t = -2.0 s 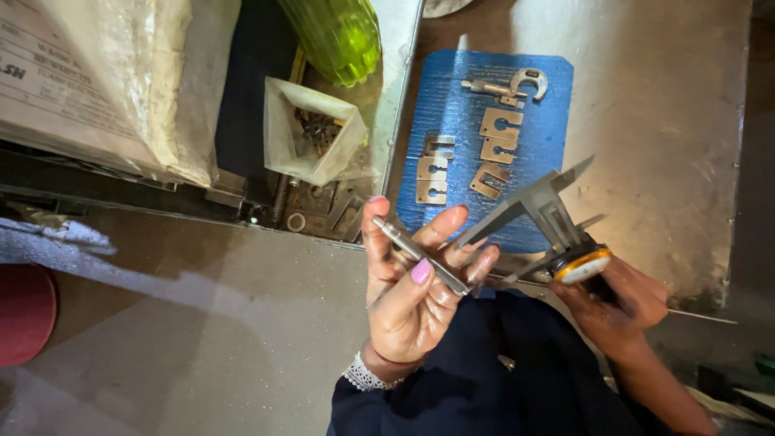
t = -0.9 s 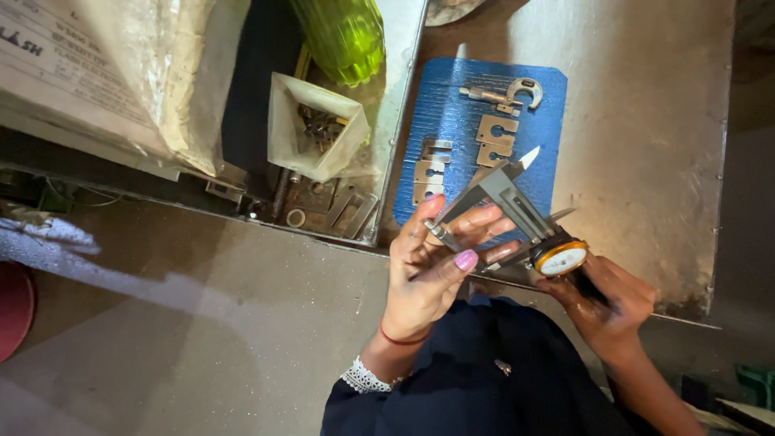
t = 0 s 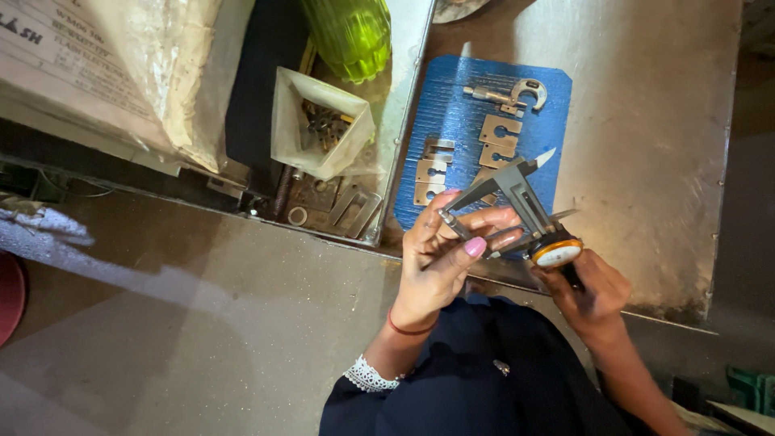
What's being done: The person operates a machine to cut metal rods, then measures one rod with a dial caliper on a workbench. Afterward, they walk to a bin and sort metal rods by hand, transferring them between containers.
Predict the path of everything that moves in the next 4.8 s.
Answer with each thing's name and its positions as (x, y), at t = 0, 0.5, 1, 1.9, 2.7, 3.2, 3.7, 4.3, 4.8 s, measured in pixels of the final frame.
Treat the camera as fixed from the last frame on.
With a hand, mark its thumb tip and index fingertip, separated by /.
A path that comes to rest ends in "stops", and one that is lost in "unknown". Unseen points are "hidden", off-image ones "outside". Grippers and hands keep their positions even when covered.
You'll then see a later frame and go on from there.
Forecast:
dial caliper: (538, 224) (541, 223) (552, 229) (546, 229) (587, 248) (570, 246) (561, 232) (562, 230) (553, 233)
short metal rod: (465, 234) (468, 231) (480, 238) (479, 241) (543, 221) (537, 212) (520, 199) (515, 207) (507, 218)
left hand: (477, 244)/(459, 188) (477, 241)/(461, 185) (491, 246)/(481, 195) (505, 252)/(480, 188) (553, 231)/(546, 176) (560, 220)/(551, 170) (540, 203)/(520, 146) (530, 212)/(504, 154) (522, 220)/(491, 164)
right hand: (533, 265)/(556, 245) (535, 264)/(554, 249) (542, 261)/(562, 250) (542, 264)/(568, 249) (572, 286)/(602, 283) (556, 293)/(595, 280) (554, 278)/(591, 264) (550, 273)/(582, 261) (544, 275)/(569, 264)

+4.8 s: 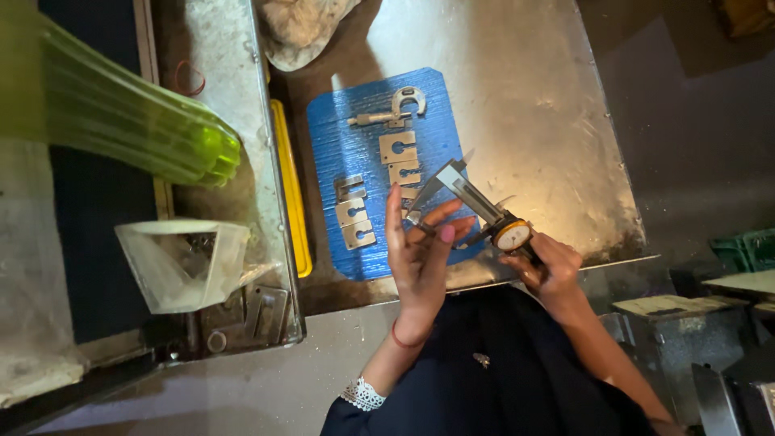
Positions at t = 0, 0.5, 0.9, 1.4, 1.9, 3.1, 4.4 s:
dial caliper: (492, 214) (483, 217) (486, 215) (485, 212) (493, 210) (487, 206) (466, 212)
short metal rod: (435, 233) (424, 237) (422, 237) (424, 234) (431, 235) (428, 232) (395, 232)
left hand: (448, 229)/(398, 187) (430, 231)/(400, 196) (427, 231)/(400, 193) (431, 232)/(403, 190) (443, 235)/(416, 189) (436, 231)/(408, 186) (399, 230)/(375, 197)
right hand: (500, 258)/(518, 238) (495, 258)/(514, 231) (500, 258)/(513, 232) (502, 250)/(516, 225) (503, 246)/(517, 227) (496, 248)/(514, 229) (482, 260)/(489, 231)

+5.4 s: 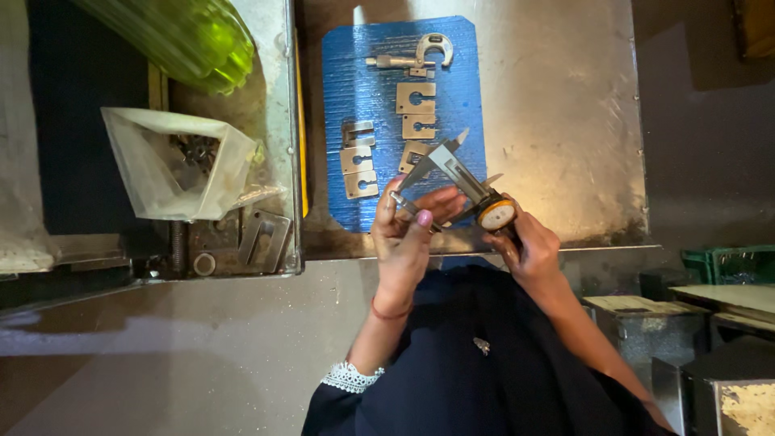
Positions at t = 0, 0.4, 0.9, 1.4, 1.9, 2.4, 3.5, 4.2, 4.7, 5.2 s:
dial caliper: (477, 194) (479, 193) (479, 193) (483, 196) (479, 206) (484, 203) (484, 200) (488, 196) (497, 203) (503, 211)
short metal rod: (415, 212) (421, 211) (428, 209) (426, 211) (414, 212) (419, 215) (425, 214) (429, 206) (436, 211) (442, 225)
left hand: (427, 211)/(406, 172) (431, 208)/(409, 176) (429, 205)/(410, 167) (432, 208)/(418, 171) (421, 212)/(404, 177) (428, 214)/(414, 185) (441, 213)/(414, 184) (439, 207)/(426, 171) (447, 214)/(440, 183) (456, 225)/(441, 201)
right hand: (483, 233)/(506, 195) (487, 233)/(514, 201) (490, 232)/(515, 207) (491, 242)/(507, 223) (491, 246)/(509, 228) (491, 237)/(511, 221) (489, 235)/(513, 213) (497, 230)/(514, 206) (495, 232)/(520, 201) (500, 238)/(527, 216)

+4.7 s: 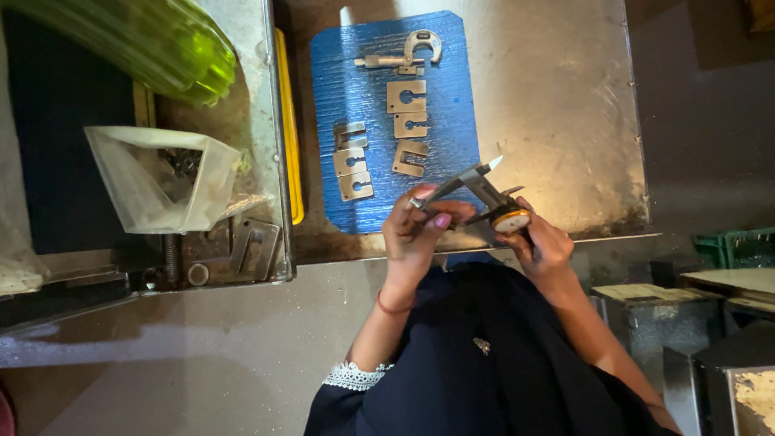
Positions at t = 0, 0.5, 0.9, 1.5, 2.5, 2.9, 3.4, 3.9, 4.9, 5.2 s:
dial caliper: (496, 202) (504, 209) (500, 204) (460, 222) hidden hidden hidden hidden hidden hidden
short metal rod: (434, 214) (440, 228) (437, 222) (400, 197) (291, 289) (347, 309) outside outside outside outside
left hand: (445, 216)/(436, 186) (455, 227)/(438, 204) (451, 220)/(434, 195) (381, 194)/(404, 180) (300, 286)/(299, 272) (357, 314)/(362, 303) outside outside outside outside
right hand: (496, 232)/(520, 199) (502, 237)/(528, 213) (503, 237)/(531, 209) (487, 236)/(507, 219) (294, 134)/(292, 107) (468, 317)/(473, 292) outside outside outside outside

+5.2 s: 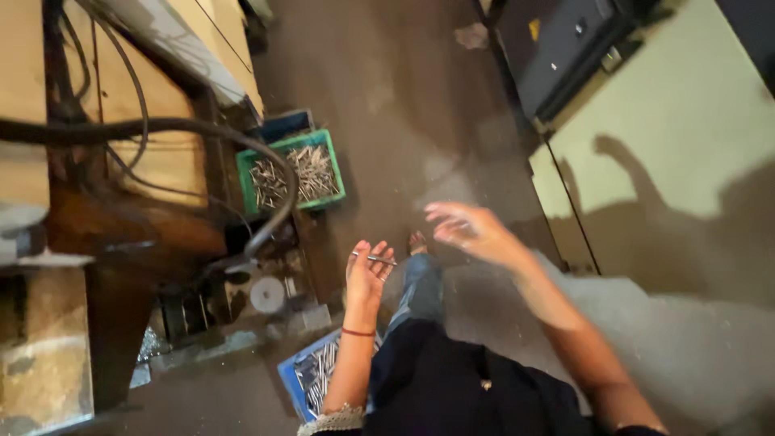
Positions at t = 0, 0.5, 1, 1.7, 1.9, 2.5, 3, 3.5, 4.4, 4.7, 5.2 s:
left hand: (365, 242)/(367, 238) (285, 124)/(298, 137) (287, 9)/(292, 18) outside outside (548, 89)/(541, 102) (645, 268)/(635, 270) (770, 413)/(757, 421) outside outside outside
right hand: (443, 234)/(433, 207) (494, 76)/(490, 74) outside outside (493, 13)/(501, 17) (491, 170)/(502, 175) (522, 353)/(531, 355) outside outside outside outside

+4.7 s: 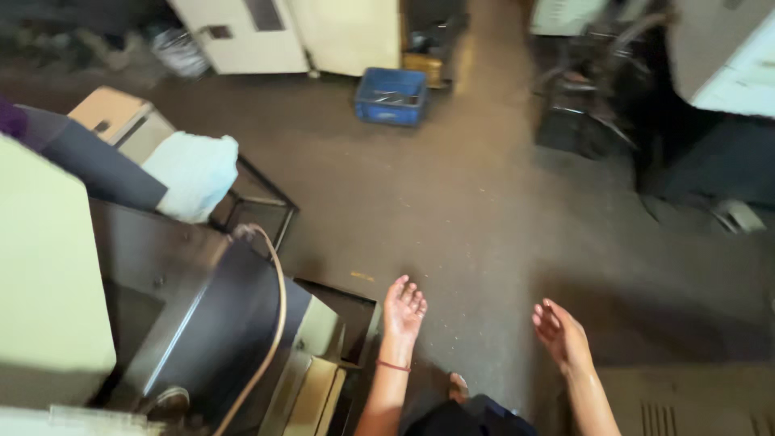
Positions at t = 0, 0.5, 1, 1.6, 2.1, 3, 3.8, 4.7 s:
grey and blue patterned rag: hidden (28, 191) (28, 191) (28, 191) (28, 191) hidden (179, 15) (325, 8)
left hand: (399, 282)/(404, 278) (312, 200)/(318, 198) (243, 150)/(249, 149) (147, 151)/(155, 151) (58, 136)/(63, 141) (7, 200)/(41, 216) (198, 63)/(211, 69) (339, 11)/(350, 21)
right hand: (555, 305)/(544, 301) (401, 129)/(388, 143) (330, 75)/(324, 89) (194, 33)/(185, 66) (132, 26)/(125, 56) (80, 50)/(74, 78) (208, 3)/(213, 18) (335, 13)/(339, 22)

